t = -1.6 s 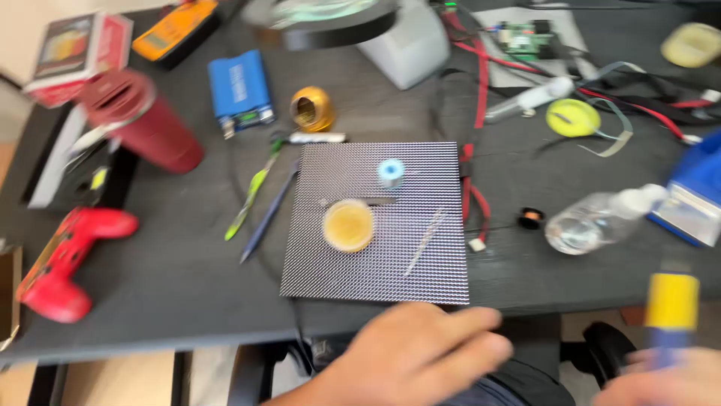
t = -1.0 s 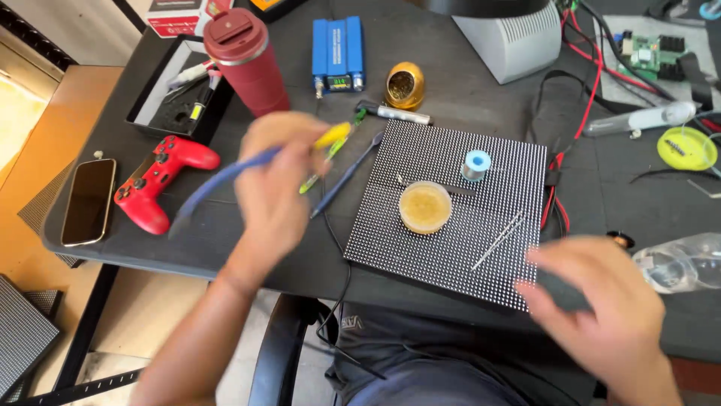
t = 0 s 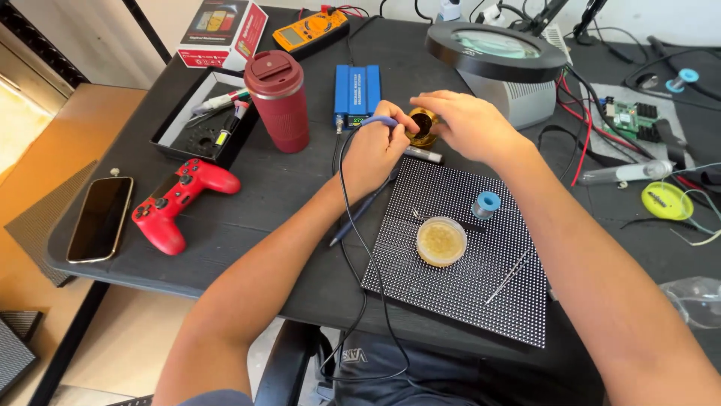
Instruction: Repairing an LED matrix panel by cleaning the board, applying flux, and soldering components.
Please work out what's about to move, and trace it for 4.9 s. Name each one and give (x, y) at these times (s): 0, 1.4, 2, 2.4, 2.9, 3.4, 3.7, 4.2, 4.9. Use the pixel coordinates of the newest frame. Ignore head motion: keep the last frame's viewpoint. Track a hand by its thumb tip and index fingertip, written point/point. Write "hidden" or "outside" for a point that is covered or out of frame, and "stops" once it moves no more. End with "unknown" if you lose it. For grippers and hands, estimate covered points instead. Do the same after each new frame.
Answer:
blue and yellow soldering iron: (390, 123) (362, 125) (349, 259) (338, 268) (333, 265) (333, 263) (333, 262) (340, 277) (344, 270)
blue spool of solder wire: (486, 205) (486, 205) (486, 205) (494, 205) (480, 320) (484, 330) (496, 321) (511, 322) (478, 328)
left hand: (399, 127)/(410, 129) (360, 114)/(378, 124) (315, 262)/(321, 246) (312, 273)/(315, 263) (298, 262)/(308, 247) (312, 260)/(313, 252) (313, 261)/(316, 256) (329, 289)/(327, 279) (334, 272)/(335, 266)
right hand: (437, 128)/(415, 102) (461, 117)/(449, 105) (497, 228)/(501, 195) (485, 211)/(495, 186) (453, 314)/(480, 285) (458, 324)/(488, 304) (465, 309)/(494, 287) (481, 312)/(513, 292) (449, 292)/(460, 289)

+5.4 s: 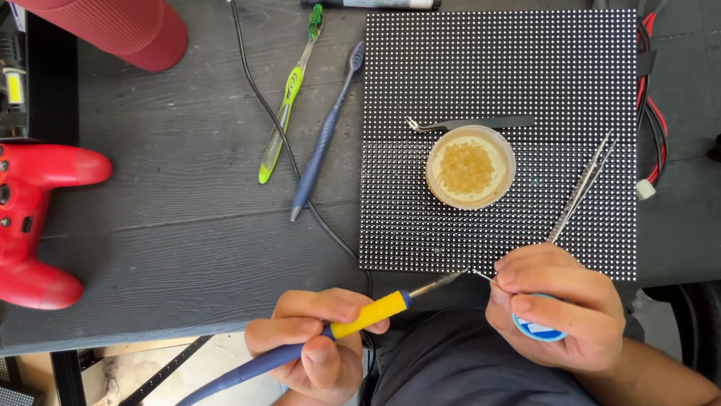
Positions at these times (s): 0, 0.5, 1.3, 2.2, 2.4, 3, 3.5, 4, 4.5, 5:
left hand: (313, 348)/(310, 331) (310, 351)/(311, 336) (314, 355)/(314, 338) (313, 356)/(317, 343) (315, 356)/(315, 343) (316, 355)/(315, 342) (316, 355)/(319, 341) stops
right hand: (491, 289)/(519, 300) (494, 288)/(524, 302) (490, 292)/(518, 308) (489, 290)/(519, 309) (490, 291)/(519, 307) (490, 293)/(521, 309) stops

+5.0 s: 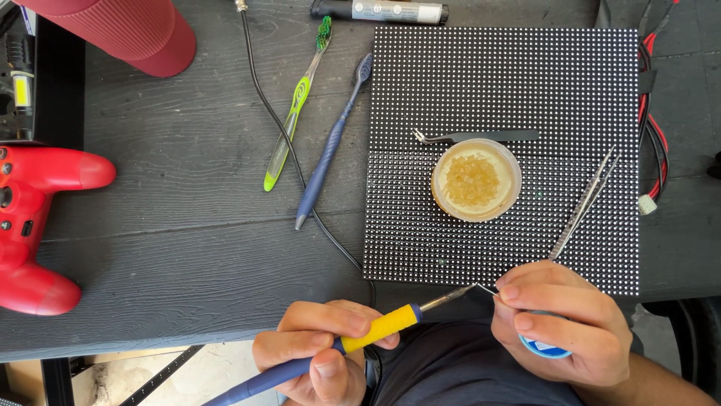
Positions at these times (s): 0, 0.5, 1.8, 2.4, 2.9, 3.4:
blue and yellow soldering iron: (337, 346) (338, 346) (300, 379) (341, 386) (362, 353) (394, 351)
blue spool of solder wire: (545, 335) (549, 335) (584, 86) stops
straight silver tweezers: (585, 203) (585, 203) hidden (560, 229) (524, 289) (516, 287)
left hand: (319, 360)/(322, 346) (321, 361)/(320, 346) outside/(287, 384) outside/(337, 401) (367, 353)/(383, 346) (369, 350)/(402, 340)
right hand: (490, 296)/(526, 319) (497, 301)/(531, 320) (601, 127)/(615, 84) (574, 218)/(553, 209) (513, 313)/(498, 278) (480, 323)/(509, 277)

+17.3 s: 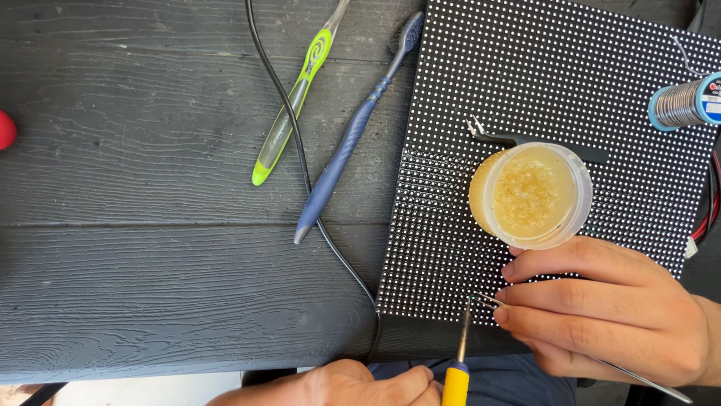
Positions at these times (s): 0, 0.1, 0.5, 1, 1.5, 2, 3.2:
straight silver tweezers: (597, 359) (600, 359) (598, 361) (613, 360) outside hidden (616, 132)
right hand: (521, 336)/(505, 313) (523, 334)/(506, 316) (524, 337)/(508, 320) (557, 365)/(531, 333) outside outside outside

